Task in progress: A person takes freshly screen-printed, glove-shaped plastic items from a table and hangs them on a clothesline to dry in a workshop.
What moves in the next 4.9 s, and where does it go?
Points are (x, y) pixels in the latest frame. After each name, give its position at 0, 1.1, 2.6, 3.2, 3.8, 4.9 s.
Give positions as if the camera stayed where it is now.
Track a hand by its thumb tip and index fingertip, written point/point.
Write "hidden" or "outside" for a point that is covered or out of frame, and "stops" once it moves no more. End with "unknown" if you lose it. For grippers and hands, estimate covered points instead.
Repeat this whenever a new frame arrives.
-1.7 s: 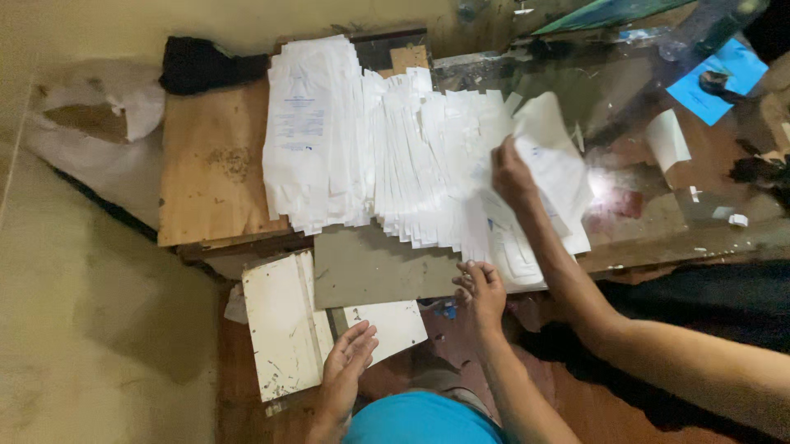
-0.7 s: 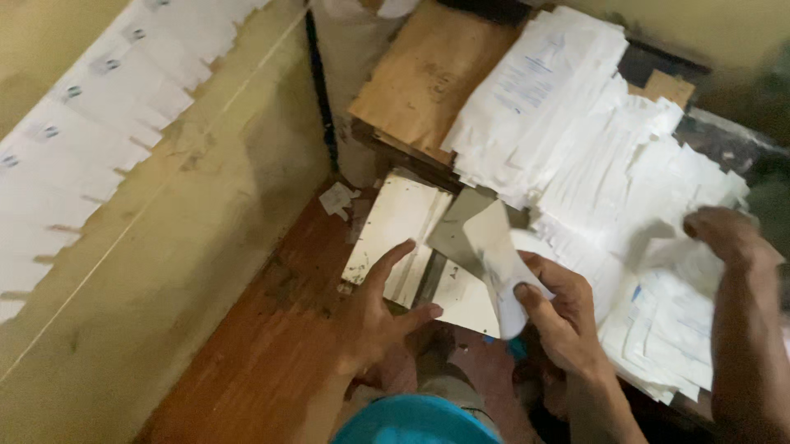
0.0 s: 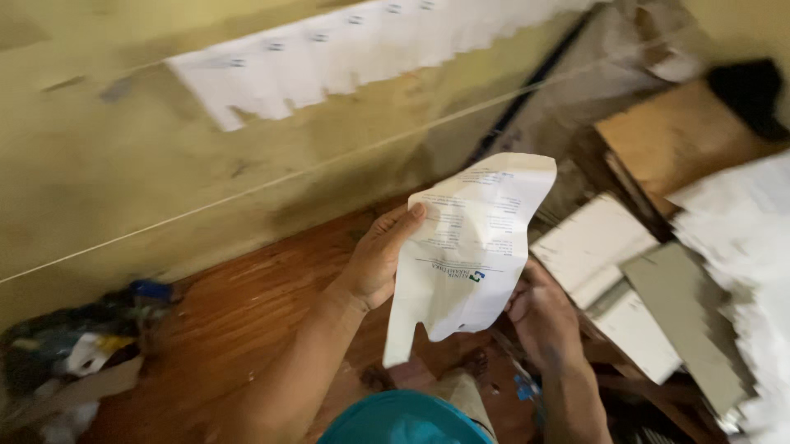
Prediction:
white printed plastic bag: (475, 247) outside (180, 81) (173, 81) stops
left hand: (427, 212)/(446, 222) outside (155, 90)/(159, 90) (59, 125)/(60, 116) (235, 301)/(242, 282) (547, 353)/(556, 335)
right hand: (544, 285)/(508, 262) outside (265, 25)/(268, 18) (413, 79)/(422, 68) (390, 246)/(399, 240) (705, 391)/(710, 391)

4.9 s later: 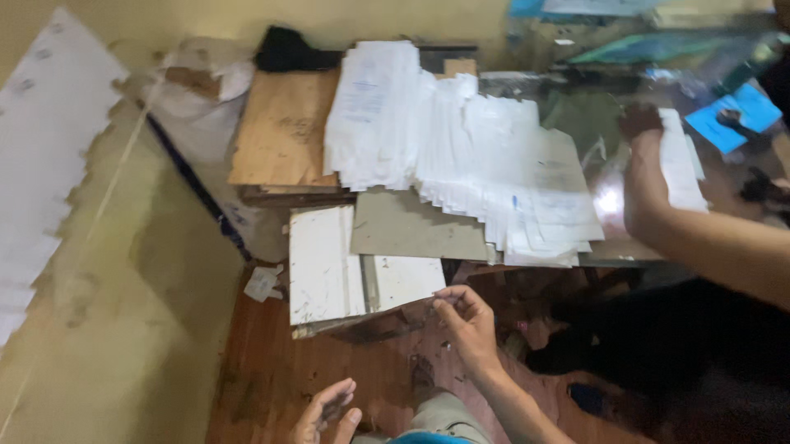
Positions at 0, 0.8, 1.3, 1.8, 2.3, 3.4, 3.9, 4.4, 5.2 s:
white printed plastic bag: (679, 160) (679, 160) (461, 187) (327, 328) hidden outside outside outside outside
left hand: (356, 416)/(350, 389) (399, 349)/(396, 331) (367, 363)/(357, 343) outside/(220, 422) outside outside outside outside unknown
right hand: (437, 309)/(439, 306) (486, 254)/(482, 247) (467, 217)/(473, 212) (353, 265)/(342, 264) outside outside outside outside outside

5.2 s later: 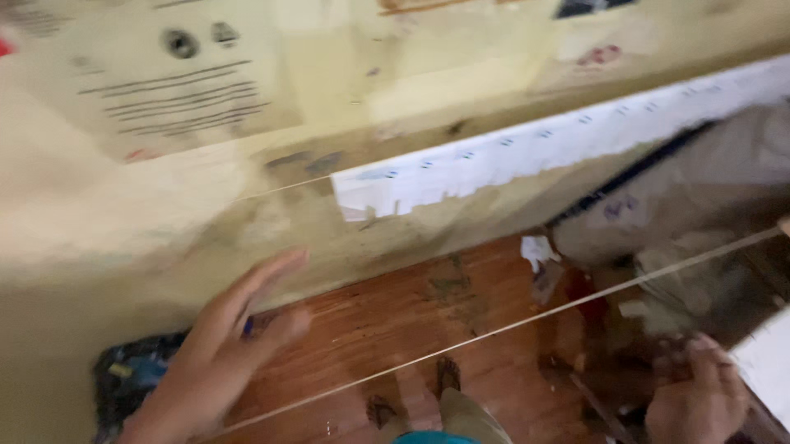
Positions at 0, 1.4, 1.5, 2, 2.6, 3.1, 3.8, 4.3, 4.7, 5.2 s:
left hand: (306, 315)/(308, 263) outside/(757, 433) (773, 443)/outside outside outside outside outside outside outside outside
right hand: (672, 355)/(693, 340) outside/(752, 442) outside outside outside outside outside outside outside outside

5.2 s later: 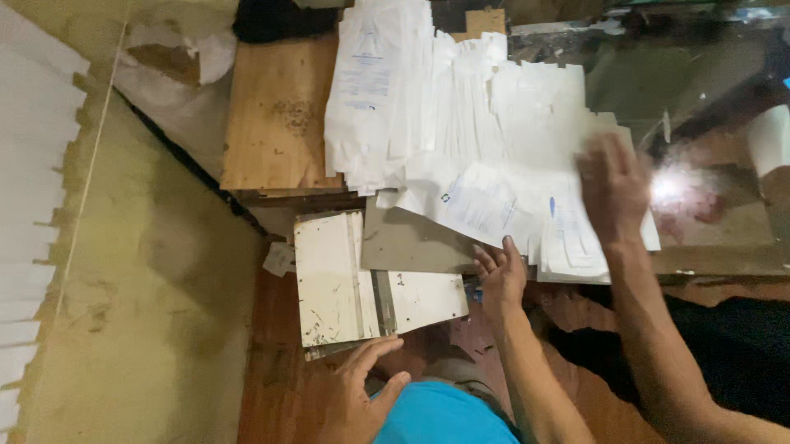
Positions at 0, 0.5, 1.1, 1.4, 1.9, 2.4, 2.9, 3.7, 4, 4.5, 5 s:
white printed plastic bag: (472, 201) (472, 222) outside outside outside outside outside outside outside outside outside
left hand: (406, 377)/(404, 348) (383, 375)/(370, 337) outside outside outside unknown
right hand: (508, 248)/(509, 252) (484, 250)/(487, 245) (341, 434)/(301, 415) outside outside outside outside outside outside outside outside

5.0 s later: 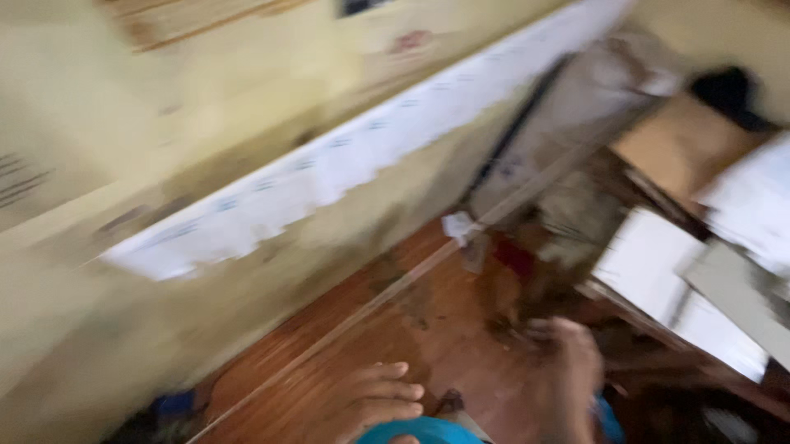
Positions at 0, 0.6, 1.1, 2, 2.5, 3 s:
left hand: (414, 443)/(417, 414) (575, 349)/(591, 332) (650, 345)/(657, 344) outside outside outside
right hand: (555, 340)/(544, 333) (637, 359)/(630, 367) (725, 363)/(711, 369) outside outside outside

